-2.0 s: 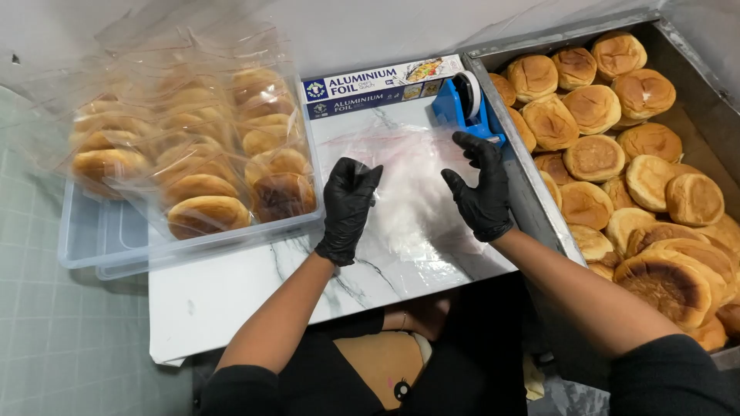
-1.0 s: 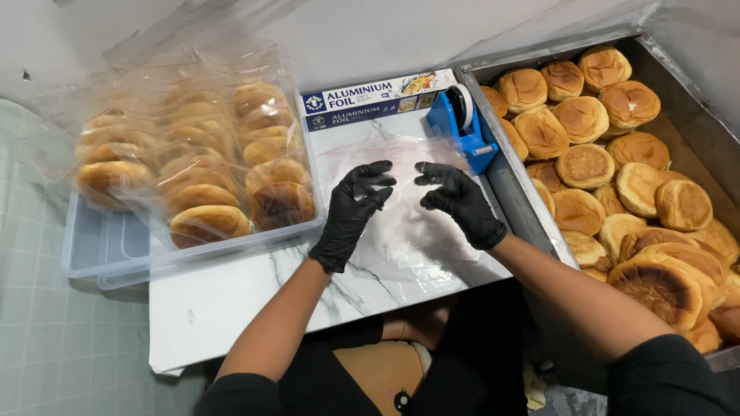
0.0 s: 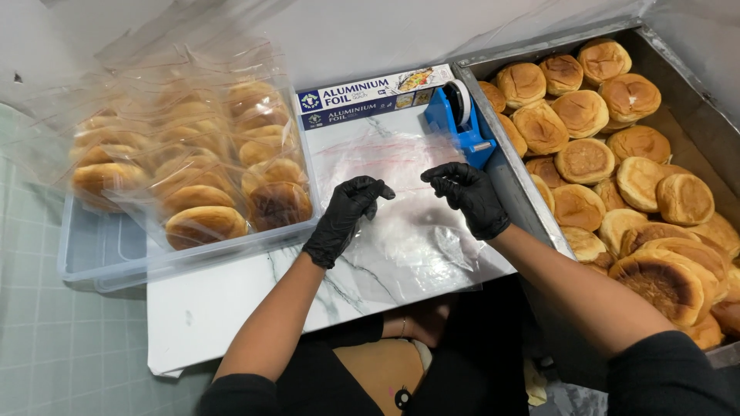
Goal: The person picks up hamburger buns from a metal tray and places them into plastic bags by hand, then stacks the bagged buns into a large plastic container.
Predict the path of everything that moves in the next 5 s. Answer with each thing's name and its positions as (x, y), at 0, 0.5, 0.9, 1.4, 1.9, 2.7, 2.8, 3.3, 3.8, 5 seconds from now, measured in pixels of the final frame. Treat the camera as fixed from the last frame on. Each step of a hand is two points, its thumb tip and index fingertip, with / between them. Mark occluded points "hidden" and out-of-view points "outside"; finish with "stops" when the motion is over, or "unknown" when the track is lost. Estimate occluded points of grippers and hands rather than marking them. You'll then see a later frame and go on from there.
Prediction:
golden hamburger bun: (656, 289) (656, 289) (656, 289) (656, 289) (656, 289) (656, 289) (656, 289) (656, 289) (634, 289) (579, 203)
clear plastic bag: (416, 239) (406, 233) (412, 229) (426, 213) (427, 216) (415, 223) (416, 221) (409, 226) stops
left hand: (384, 182)/(389, 188) (375, 177)/(377, 182) (369, 168)/(385, 180) (388, 188)/(389, 188) (338, 168)/(376, 163) (379, 194)/(376, 191) (375, 190)/(373, 192) (377, 185)/(374, 194) (377, 190)/(375, 201) (379, 190)/(378, 199)
right hand: (428, 177)/(426, 170) (423, 187)/(419, 179) (433, 173)/(428, 175) (464, 143)/(455, 147) (454, 156)/(440, 162) (440, 172)/(433, 186) (444, 169)/(436, 186) (514, 165)/(511, 151) (613, 282)/(641, 251) (577, 193)/(605, 184)

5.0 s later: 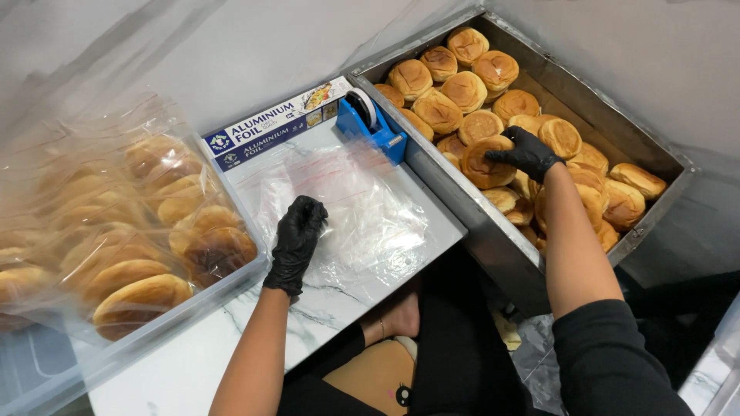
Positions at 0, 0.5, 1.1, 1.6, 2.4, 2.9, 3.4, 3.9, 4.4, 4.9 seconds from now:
golden hamburger bun: (488, 162) (383, 138) (338, 169) (340, 172) (339, 178) (339, 191) (343, 213) (341, 211) (329, 201) (332, 217)
clear plastic bag: (361, 229) (376, 233) (376, 231) (371, 233) (366, 231) (365, 231) (359, 239) (352, 232) (341, 222) (341, 229)
left hand: (318, 203)/(320, 212) (324, 203)/(332, 206) (332, 204)/(338, 212) (319, 200)/(327, 205) (318, 200)/(325, 204) (313, 199)/(318, 200) (315, 199)/(319, 203) (326, 200)/(313, 207) (308, 190)/(297, 207) (316, 196)/(304, 209)
right hand: (484, 154)/(502, 140) (382, 128)/(385, 114) (342, 159)/(329, 139) (346, 170)/(332, 154) (345, 195)/(328, 167) (350, 221)/(326, 178) (343, 204)/(325, 187) (336, 195)/(320, 176) (335, 189)/(327, 162) (340, 192)/(333, 177)

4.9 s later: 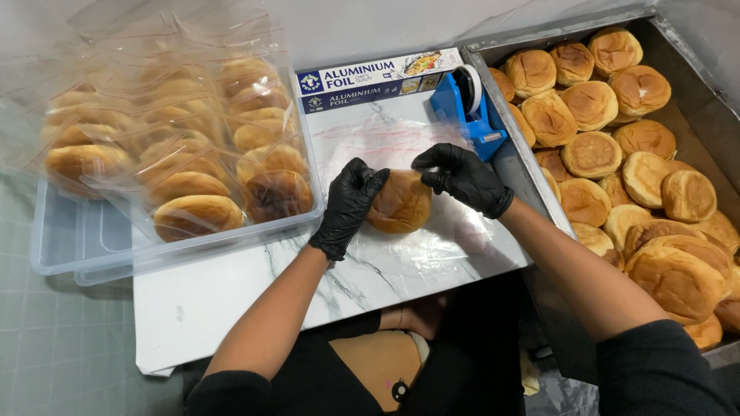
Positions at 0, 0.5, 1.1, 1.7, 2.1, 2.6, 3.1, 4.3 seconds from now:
golden hamburger bun: (399, 202) (401, 227) (432, 143) (408, 159) (404, 167) (396, 172) (406, 183) (388, 176)
clear plastic bag: (401, 216) (403, 225) (432, 145) (419, 147) (416, 155) (413, 163) (422, 174) (408, 171)
left hand: (387, 173)/(370, 182) (394, 175)/(398, 180) (361, 156)/(379, 155) (399, 177)/(396, 155) (399, 174)/(393, 153) (382, 177)/(380, 159) (395, 183)/(390, 160) (384, 170)/(379, 156)
right hand: (415, 178)/(412, 160) (405, 217)/(403, 191) (442, 131)/(447, 111) (443, 136)/(452, 134) (437, 140)/(448, 134) (452, 134)/(439, 128) (477, 124)/(464, 126) (431, 161)/(427, 143)

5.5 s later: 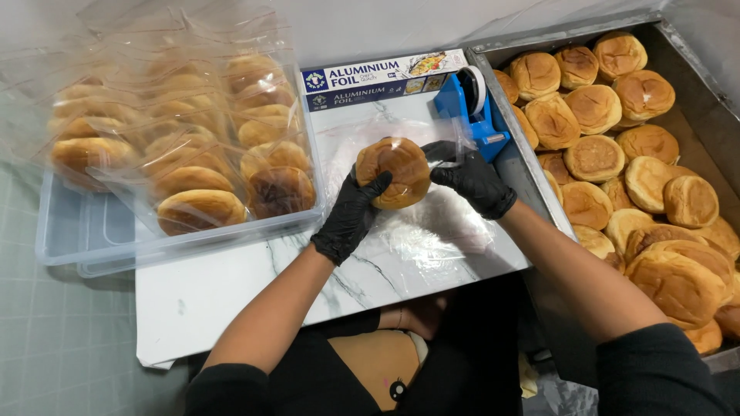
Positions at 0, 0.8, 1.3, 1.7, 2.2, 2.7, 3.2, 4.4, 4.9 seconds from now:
golden hamburger bun: (392, 172) (399, 167) (387, 162) (389, 163) (388, 164) (392, 167) (400, 174) (384, 156) (419, 150)
clear plastic bag: (409, 166) (415, 161) (405, 154) (406, 154) (407, 154) (409, 157) (415, 163) (402, 133) (427, 130)
left hand: (396, 166)/(382, 142) (415, 175)/(394, 147) (405, 169)/(383, 145) (409, 173)/(386, 147) (405, 174)/(392, 147) (408, 181)/(402, 157) (411, 188)/(408, 164) (399, 167)/(385, 150) (377, 158)/(370, 147)
right hand: (417, 174)/(416, 153) (422, 156)/(423, 149) (442, 147)/(445, 143) (422, 163)/(426, 153) (426, 154)/(426, 151) (423, 152)/(424, 151) (437, 149)/(431, 131) (407, 180)/(406, 160) (427, 154)/(433, 136)

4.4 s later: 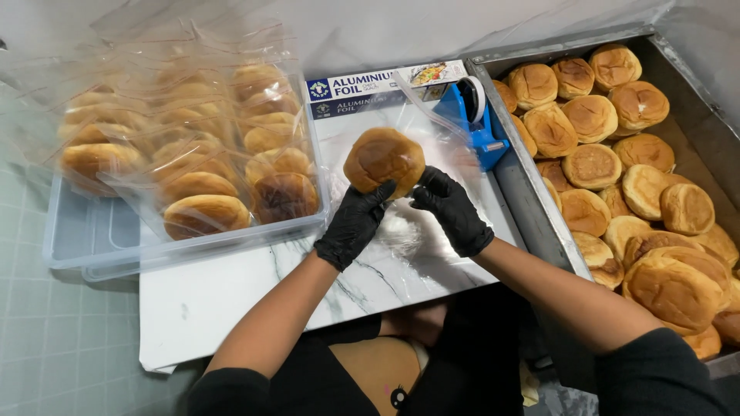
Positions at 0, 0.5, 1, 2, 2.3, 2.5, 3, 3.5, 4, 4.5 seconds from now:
golden hamburger bun: (384, 163) (418, 158) (415, 172) (427, 196) (435, 200) (436, 201) (431, 201) (102, 260) (113, 190) (109, 201)
clear plastic bag: (401, 141) (426, 138) (426, 155) (437, 186) (440, 191) (441, 191) (440, 196) (83, 258) (103, 179) (99, 187)
left hand: (398, 174)/(385, 158) (377, 165)/(370, 154) (409, 192)/(394, 157) (418, 203)/(411, 180) (404, 178)/(409, 165) (402, 173)/(407, 159) (423, 218)/(417, 176) (67, 287)/(40, 244) (96, 207)/(71, 197) (98, 204)/(73, 185)
right hand: (407, 187)/(405, 167) (426, 162)/(432, 144) (424, 180)/(428, 158) (459, 161)/(448, 159) (468, 159)/(462, 157) (469, 158)/(464, 157) (510, 145)/(461, 151) (492, 140)/(457, 152) (474, 147)/(447, 161) (466, 152)/(442, 165)

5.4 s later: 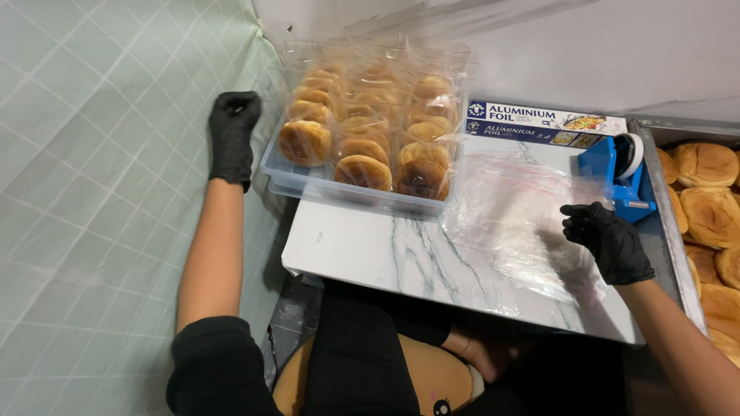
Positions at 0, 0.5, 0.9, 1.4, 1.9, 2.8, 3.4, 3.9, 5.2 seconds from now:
clear plastic bag: hidden hidden hidden hidden (542, 247) (530, 248) (556, 264) (563, 255) (542, 261)
left hand: (259, 101)/(250, 96) (313, 153)/(307, 162) (329, 166)/(321, 160) (369, 148)/(367, 142) (527, 232)/(534, 192) (514, 217)/(516, 211) (552, 270)/(557, 264) (549, 257)/(556, 236) (535, 225)/(524, 220)
right hand: (594, 203)/(569, 207) (585, 210)/(564, 211) (585, 205)/(565, 209) (587, 207)/(573, 207) (546, 239)/(546, 230) (565, 221)/(556, 224) (559, 221)/(565, 206) (578, 220)/(584, 202) (577, 216)/(571, 220)

